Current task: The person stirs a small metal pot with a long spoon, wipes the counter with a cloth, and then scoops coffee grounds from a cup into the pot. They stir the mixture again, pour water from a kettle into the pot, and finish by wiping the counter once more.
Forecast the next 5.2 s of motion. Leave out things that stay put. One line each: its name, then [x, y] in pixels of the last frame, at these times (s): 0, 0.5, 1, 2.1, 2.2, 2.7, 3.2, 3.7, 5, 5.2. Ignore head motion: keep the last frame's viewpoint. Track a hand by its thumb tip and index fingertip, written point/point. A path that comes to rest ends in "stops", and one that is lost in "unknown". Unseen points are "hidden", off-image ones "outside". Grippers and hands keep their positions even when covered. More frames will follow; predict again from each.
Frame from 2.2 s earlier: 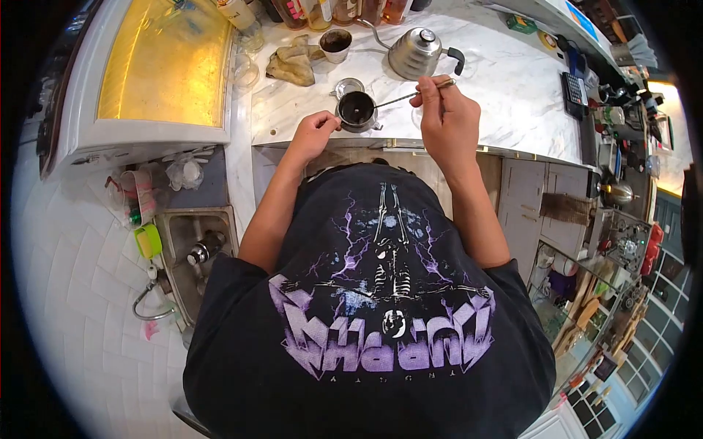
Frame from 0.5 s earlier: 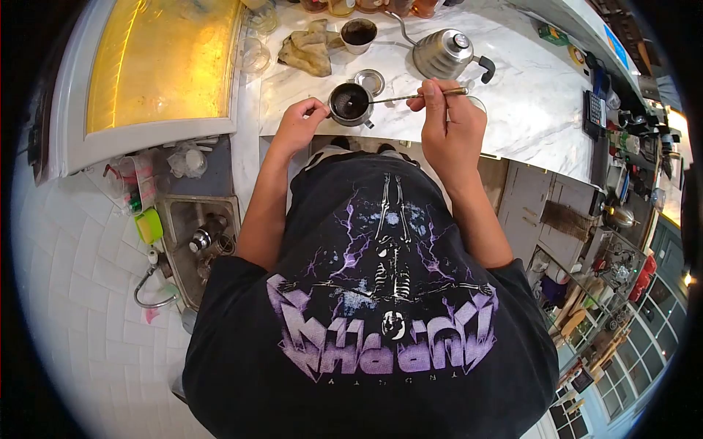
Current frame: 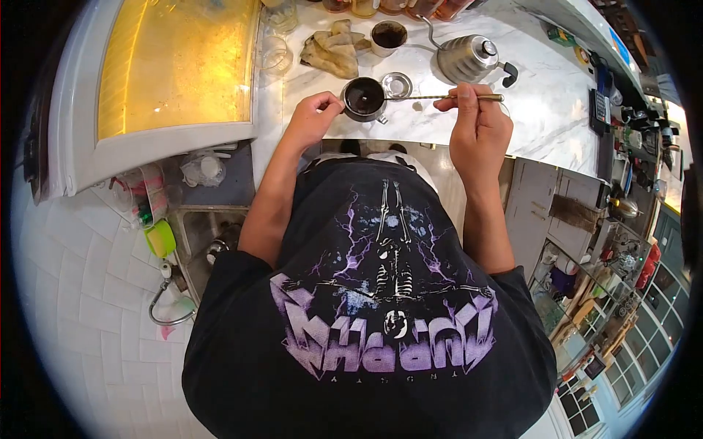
long twisted metal bar spoon: [428, 98] [424, 95] [428, 94] [438, 97] [438, 95] [452, 85] [434, 85] [425, 85] [416, 85] [416, 85]
left hand: [342, 105]/[341, 111] [339, 100]/[336, 105] [343, 103]/[342, 111] [332, 105]/[331, 111] [331, 107]/[330, 112] [327, 107]/[324, 100] [322, 119]/[310, 110] [312, 118]/[303, 110] [345, 128]/[335, 119] [349, 127]/[338, 119]
right hand: [459, 86]/[450, 93] [460, 81]/[451, 88] [468, 82]/[458, 89] [484, 102]/[469, 102] [486, 98]/[470, 99] [498, 81]/[488, 82] [489, 83]/[477, 82] [463, 83]/[460, 81] [527, 81]/[522, 80] [521, 69]/[523, 68]

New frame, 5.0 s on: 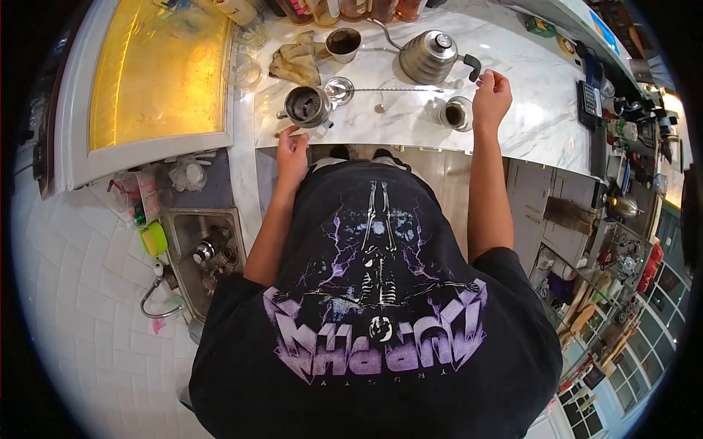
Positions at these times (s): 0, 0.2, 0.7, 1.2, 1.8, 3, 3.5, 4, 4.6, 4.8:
long twisted metal bar spoon: [390, 90] [390, 90] [390, 90] [390, 90] [390, 90] [401, 90] [401, 97] [411, 79] [370, 111] [372, 115]
white paper cup of coffee grounds: [343, 44] [343, 44] [343, 44] [339, 43] [285, 41] [247, 99] [260, 100] [269, 102] [265, 108] [265, 109]
left hand: [306, 134]/[299, 126] [310, 133]/[302, 126] [312, 135]/[303, 129] [281, 133]/[273, 126] [269, 91]/[245, 66] [259, 121]/[242, 100] [264, 125]/[251, 102] [271, 123]/[251, 95] [264, 121]/[232, 97] [263, 121]/[231, 100]
right hand: [487, 71]/[484, 70] [482, 59]/[487, 58] [429, 60]/[435, 52] [325, 58]/[338, 20] [277, 63]/outside [380, 88]/[376, 89] [390, 85]/[387, 86] [372, 74]/[363, 69] [277, 111]/[273, 107] [280, 114]/[274, 111]

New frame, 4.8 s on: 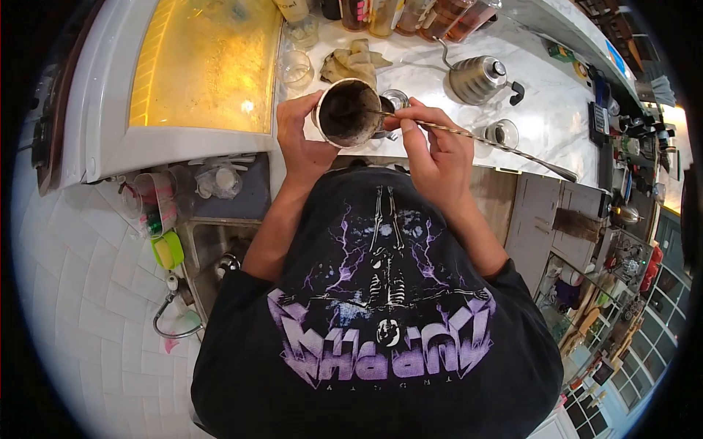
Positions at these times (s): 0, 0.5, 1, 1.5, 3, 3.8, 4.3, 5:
long twisted metal bar spoon: [467, 135] [471, 126] [458, 135] [495, 136] [454, 137] [473, 134] [487, 138] [486, 118]
white paper cup of coffee grounds: [348, 113] [348, 105] [309, 111] [331, 114] [320, 121] [357, 123] [388, 130] [373, 116]
left hand: [348, 126]/[322, 96] [353, 128]/[328, 98] [329, 127]/[296, 109] [341, 134]/[313, 103] [334, 144]/[301, 122] [363, 140]/[334, 111] [391, 138]/[368, 102] [381, 137]/[350, 110]
right hand: [405, 123]/[396, 118] [427, 119]/[415, 112] [435, 125]/[430, 118] [470, 125]/[455, 116] [429, 132]/[421, 126] [448, 128]/[432, 123] [457, 139]/[447, 137] [467, 118]/[451, 113]

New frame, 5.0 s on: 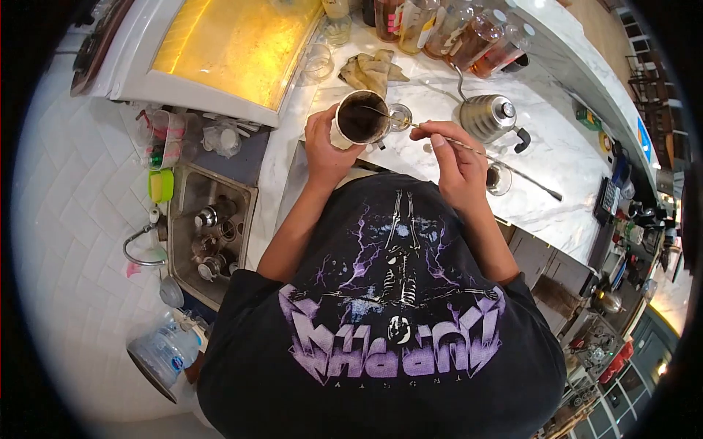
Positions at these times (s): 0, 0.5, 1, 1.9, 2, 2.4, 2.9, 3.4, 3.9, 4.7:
long twisted metal bar spoon: [461, 145] [452, 144] [461, 133] [480, 128] [479, 129] [430, 140] [467, 146] [440, 154] [462, 147] [432, 130]
white paper cup of coffee grounds: [361, 119] [366, 124] [375, 123] [343, 112] [325, 109] [307, 111] [330, 123] [349, 122] [361, 120] [309, 119]
left hand: [364, 140]/[341, 108] [363, 134]/[345, 98] [369, 130]/[355, 95] [355, 130]/[328, 107] [347, 128]/[316, 110] [333, 126]/[301, 120] [343, 136]/[313, 116] [365, 138]/[336, 110] [368, 135]/[342, 101] [335, 131]/[303, 119]
right hand: [435, 137]/[420, 129] [418, 139]/[410, 132] [426, 132]/[414, 135] [455, 123]/[440, 116] [459, 124]/[443, 115] [412, 131]/[406, 125] [440, 135]/[428, 124] [404, 146]/[396, 134] [413, 141]/[402, 133] [413, 123]/[405, 119]

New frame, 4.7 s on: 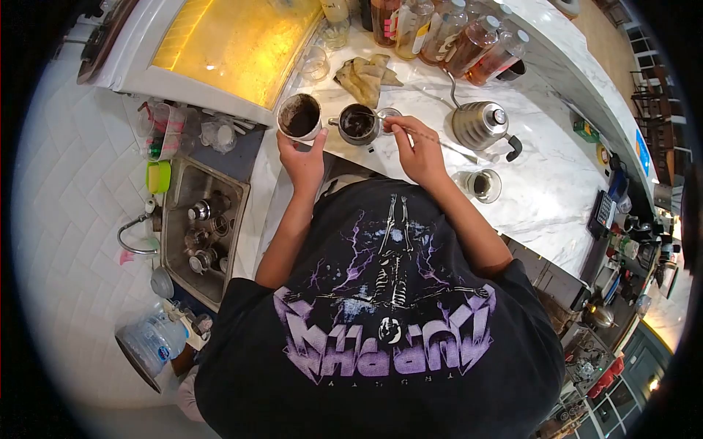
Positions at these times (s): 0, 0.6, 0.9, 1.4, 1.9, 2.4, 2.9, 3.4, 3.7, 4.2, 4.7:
long twisted metal bar spoon: [415, 133] [461, 123] [461, 99] [386, 49] [390, 5] [394, 12] [394, 23] [375, 20] stops
white paper cup of coffee grounds: [299, 119] [319, 117] [344, 108] [338, 89] [362, 38] [367, 37] [369, 40] [362, 41] stops
left hand: [324, 132]/[294, 119] [333, 136]/[304, 113] [344, 133]/[319, 104] [338, 115]/[318, 81] [364, 57]/[351, 30] [367, 49]/[353, 15] [363, 53]/[357, 20] [345, 60]/[332, 31] [333, 68]/[321, 44] [323, 126]/[320, 109] [329, 141]/[325, 123]
right hand: [398, 126]/[391, 122] [436, 115]/[421, 109] [435, 93]/[416, 89] [376, 33]/[375, 35] outside/[381, 8] [379, 12]/[379, 17] [384, 20]/[388, 28] [386, 33]/[393, 37] [419, 65]/[418, 66] [521, 136]/[524, 138] [512, 128]/[506, 145]

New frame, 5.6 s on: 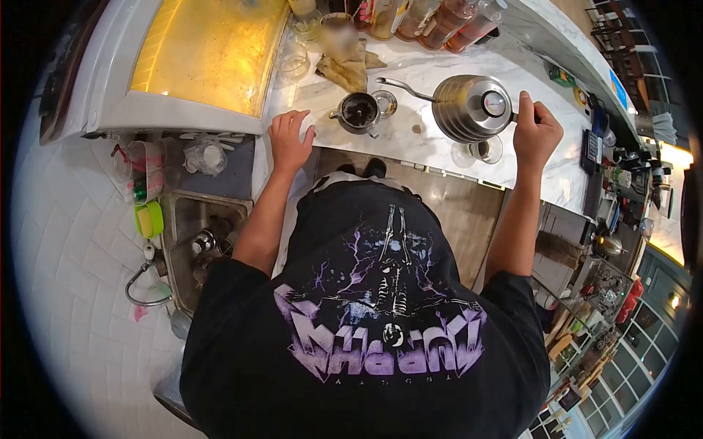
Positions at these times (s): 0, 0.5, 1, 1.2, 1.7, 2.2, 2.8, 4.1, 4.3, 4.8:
steel gooseneck kettle: [472, 109] [450, 141] [440, 150] [441, 155] [444, 154] [447, 155] [443, 153] [452, 151] [452, 150] [459, 154]
left hand: [312, 129]/[307, 112] [313, 145]/[306, 122] [314, 145]/[306, 121] [314, 144]/[306, 121] [316, 147]/[308, 121] stops
right hand: [523, 94]/[521, 115] [507, 122]/[508, 144] [495, 133]/[497, 156] [500, 140]/[500, 163] [504, 142]/[502, 164] [509, 140]/[507, 164] [502, 137]/[502, 161] [504, 139]/[504, 164] [503, 140]/[503, 163] [511, 147]/[508, 170]

